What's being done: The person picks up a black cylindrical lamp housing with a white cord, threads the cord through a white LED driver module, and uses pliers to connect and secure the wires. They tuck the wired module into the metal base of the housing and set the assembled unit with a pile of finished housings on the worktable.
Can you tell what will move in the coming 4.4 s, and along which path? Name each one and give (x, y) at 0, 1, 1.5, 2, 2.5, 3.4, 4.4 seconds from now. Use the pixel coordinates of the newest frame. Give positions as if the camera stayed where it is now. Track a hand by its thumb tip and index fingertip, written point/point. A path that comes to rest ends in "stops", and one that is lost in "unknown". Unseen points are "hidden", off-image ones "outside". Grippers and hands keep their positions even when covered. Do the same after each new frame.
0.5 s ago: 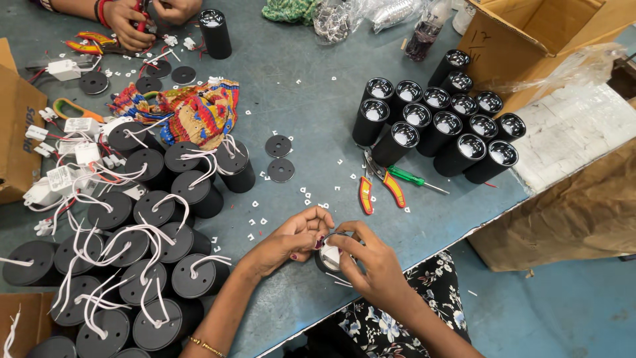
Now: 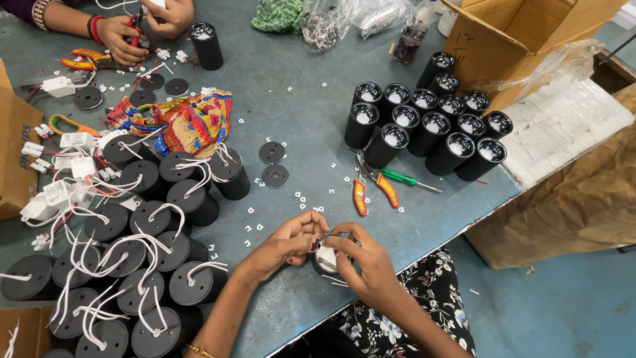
black cylindrical lamp housing with white driver and cord: (329, 260) (330, 256) (330, 255) (330, 256) (331, 255) (321, 253) (307, 280)
left hand: (315, 239)/(325, 231) (320, 240)/(324, 233) (321, 239)/(326, 232) (321, 239)/(326, 233) (322, 239)/(326, 233) (330, 285)/(340, 236) (322, 234)/(330, 220)
right hand: (339, 254)/(326, 243) (344, 273)/(352, 243) (380, 290)/(375, 283) (381, 290)/(380, 287) (388, 270)/(384, 287) (394, 237)/(394, 222) (344, 232)/(342, 216)

